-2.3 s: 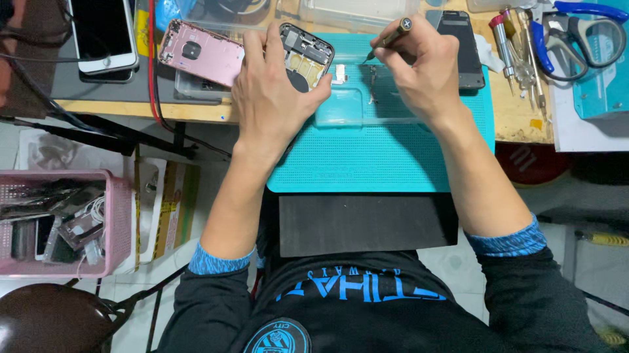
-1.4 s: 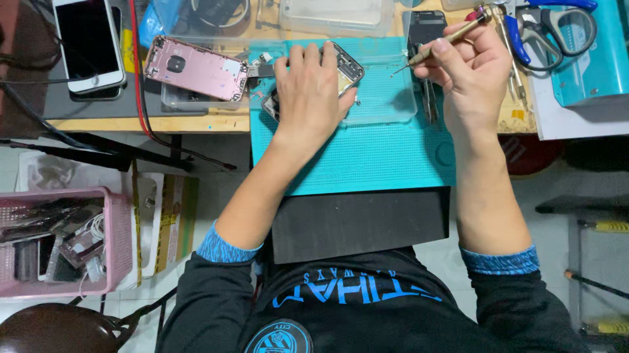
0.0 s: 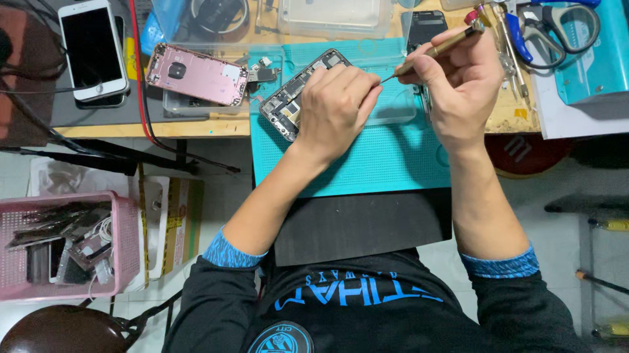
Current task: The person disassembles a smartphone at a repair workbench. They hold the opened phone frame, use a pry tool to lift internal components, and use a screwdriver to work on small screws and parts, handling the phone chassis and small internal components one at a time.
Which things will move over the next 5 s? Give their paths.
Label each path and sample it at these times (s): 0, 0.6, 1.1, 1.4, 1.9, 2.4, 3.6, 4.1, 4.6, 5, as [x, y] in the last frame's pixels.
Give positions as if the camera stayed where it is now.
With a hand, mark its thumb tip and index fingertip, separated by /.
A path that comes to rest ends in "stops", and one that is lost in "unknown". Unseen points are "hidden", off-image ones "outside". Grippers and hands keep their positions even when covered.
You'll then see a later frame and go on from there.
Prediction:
brass precision screwdriver: [434, 52] [437, 53] [421, 48] [438, 50] [438, 58] stops
left hand: [380, 88]/[375, 84] [382, 87]/[376, 83] [378, 88]/[371, 84] [376, 90]/[365, 90] [377, 91]/[365, 91] [378, 92]/[365, 92] [376, 92]/[364, 86] [374, 91]/[368, 89] [375, 90]/[369, 90] [374, 94]/[367, 84]
right hand: [423, 56]/[439, 46] [423, 56]/[440, 48] [412, 56]/[423, 48] [424, 52]/[441, 47] [424, 60]/[446, 47] [425, 61]/[446, 47] [427, 59]/[449, 50] [430, 56]/[452, 46] [427, 57]/[451, 41] [429, 56]/[453, 47]

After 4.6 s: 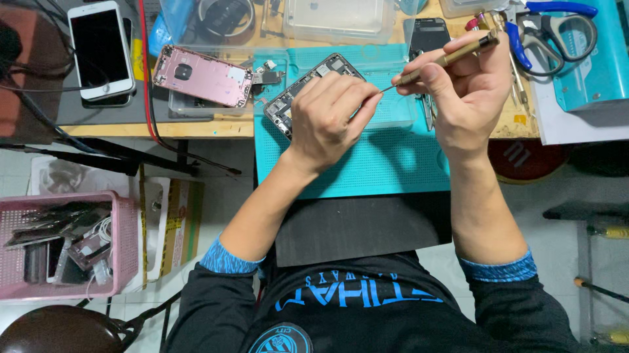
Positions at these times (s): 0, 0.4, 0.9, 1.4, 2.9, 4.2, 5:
opened black phone chassis: [309, 96] [309, 96] [318, 94] [329, 70] [361, 128] [344, 128] [342, 130]
brass precision screwdriver: [442, 62] [442, 61] [446, 58] [476, 41] [428, 74] [383, 90] [367, 83]
left hand: [378, 94]/[373, 93] [377, 98]/[370, 88] [342, 114]/[312, 69] [356, 79]/[316, 23] [363, 101]/[364, 82] [345, 87]/[343, 80] [341, 89]/[339, 83]
right hand: [429, 63]/[453, 48] [431, 62]/[454, 53] [434, 57]/[457, 51] [470, 38]/[491, 27] [404, 80]/[477, 33] [385, 84]/[391, 57] [363, 88]/[366, 50]

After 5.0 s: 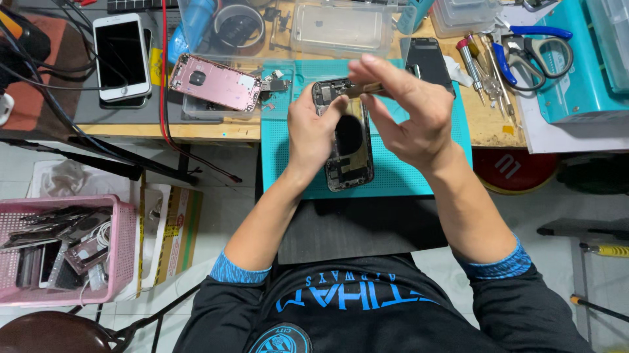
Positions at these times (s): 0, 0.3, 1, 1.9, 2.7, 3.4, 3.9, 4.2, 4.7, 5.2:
opened black phone chassis: [344, 134] [344, 134] [344, 131] [301, 102] [304, 90] [279, 85] [278, 86] [280, 84] [279, 82] [312, 96]
brass precision screwdriver: [369, 88] [367, 86] [367, 85] [432, 67] [410, 81] [403, 71] [406, 65] [419, 65] stops
left hand: [343, 97]/[342, 92] [341, 95]/[340, 87] [344, 101]/[344, 86] [318, 78]/[303, 43] [324, 109]/[314, 53] [305, 98]/[289, 52] [303, 99]/[291, 51] [304, 98]/[291, 50] [303, 95]/[290, 47] [337, 118]/[330, 62]
right hand: [365, 94]/[369, 58] [363, 90]/[368, 56] [361, 86]/[366, 51] [418, 74]/[426, 61] [397, 84]/[409, 73] [393, 75]/[404, 66] [397, 72]/[407, 64] [411, 70]/[420, 64] [414, 72]/[422, 65] [408, 72]/[416, 64]

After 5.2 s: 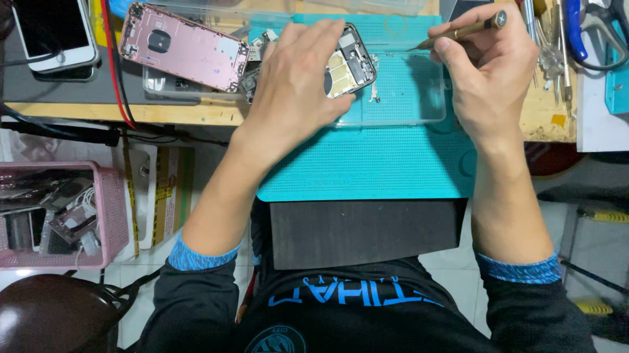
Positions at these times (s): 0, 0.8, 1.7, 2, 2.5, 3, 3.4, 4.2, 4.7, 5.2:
opened black phone chassis: [314, 72] [303, 68] [293, 68] [290, 67] [289, 68] [281, 73] [281, 73] [281, 73] [293, 71] [316, 61]
brass precision screwdriver: [460, 33] [488, 25] [471, 31] [466, 31] [474, 28] [490, 45] [485, 53] [467, 68] [449, 59] [475, 51]
left hand: [345, 96]/[340, 21] [337, 99]/[339, 18] [326, 97]/[322, 18] [326, 99]/[318, 19] [333, 92]/[319, 16] [398, 97]/[390, 78] [397, 99]/[391, 92] [383, 93]/[373, 96] [324, 98]/[298, 27] [338, 91]/[320, 15]
right hand: [443, 38]/[457, 28] [477, 37]/[493, 23] [461, 43]/[465, 30] [454, 37]/[460, 32] [460, 37]/[472, 27] [483, 53]/[500, 30] [477, 65]/[497, 40] [452, 83]/[474, 60] [432, 65]/[450, 51] [459, 56]/[487, 46]

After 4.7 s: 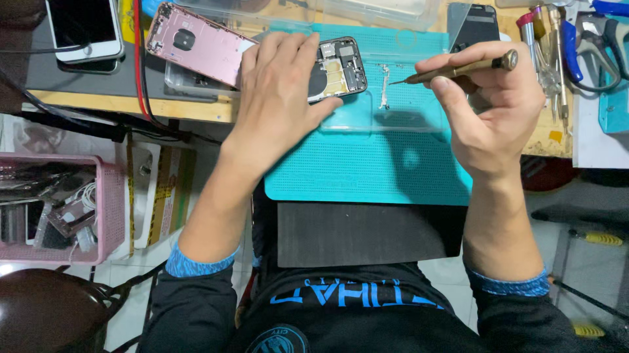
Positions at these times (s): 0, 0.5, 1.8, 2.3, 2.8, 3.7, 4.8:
opened black phone chassis: [310, 75] [332, 66] [391, 139] [378, 137] [308, 85] [310, 80] [369, 89]
brass precision screwdriver: [458, 71] [482, 64] [522, 71] [543, 59] [483, 41] [489, 51] hidden
left hand: [336, 103]/[316, 35] [349, 97]/[339, 24] [395, 109]/[389, 84] [381, 111]/[377, 82] [309, 55]/[299, 16] [340, 114]/[318, 23] [387, 123]/[401, 38]
right hand: [441, 76]/[459, 63] [467, 69]/[493, 60] [504, 85]/[620, 40] [525, 62]/[558, 41] [474, 42]/[477, 34] [476, 56]/[481, 53] [492, 100]/[505, 91]

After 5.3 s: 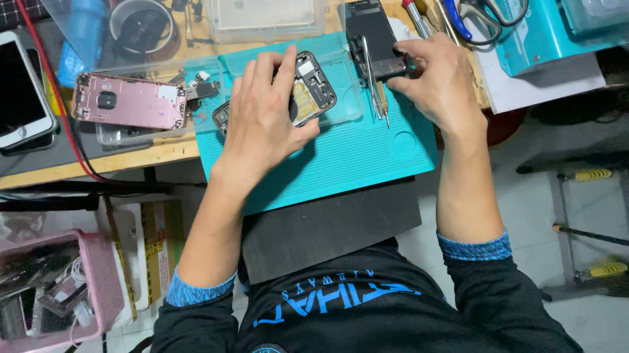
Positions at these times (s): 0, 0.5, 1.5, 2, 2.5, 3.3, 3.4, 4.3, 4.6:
opened black phone chassis: [278, 99] [264, 102] [241, 100] [242, 101] [232, 103] [225, 110] stops
brass screwdriver with blue band: [382, 96] [382, 96] [379, 88] [396, 54] [359, 30] [366, 34] [363, 39] [368, 51] [369, 52]
black phone display panel: [374, 39] [368, 27] [367, 16] stops
left hand: [313, 122]/[291, 47] [303, 123]/[274, 49] [280, 116]/[246, 49] [281, 118]/[250, 55] [273, 120]/[239, 55] [311, 101]/[295, 65] [322, 95]/[309, 65] [319, 92]/[315, 88] [322, 94]/[313, 90]
right hand: [392, 83]/[401, 46] [392, 47]/[400, 33] [385, 71]/[399, 68] [414, 23]/[414, 38] [364, 39]/[375, 20] [375, 41]/[393, 23] [374, 47]/[392, 27] [374, 61]/[396, 38] [373, 61]/[394, 40]

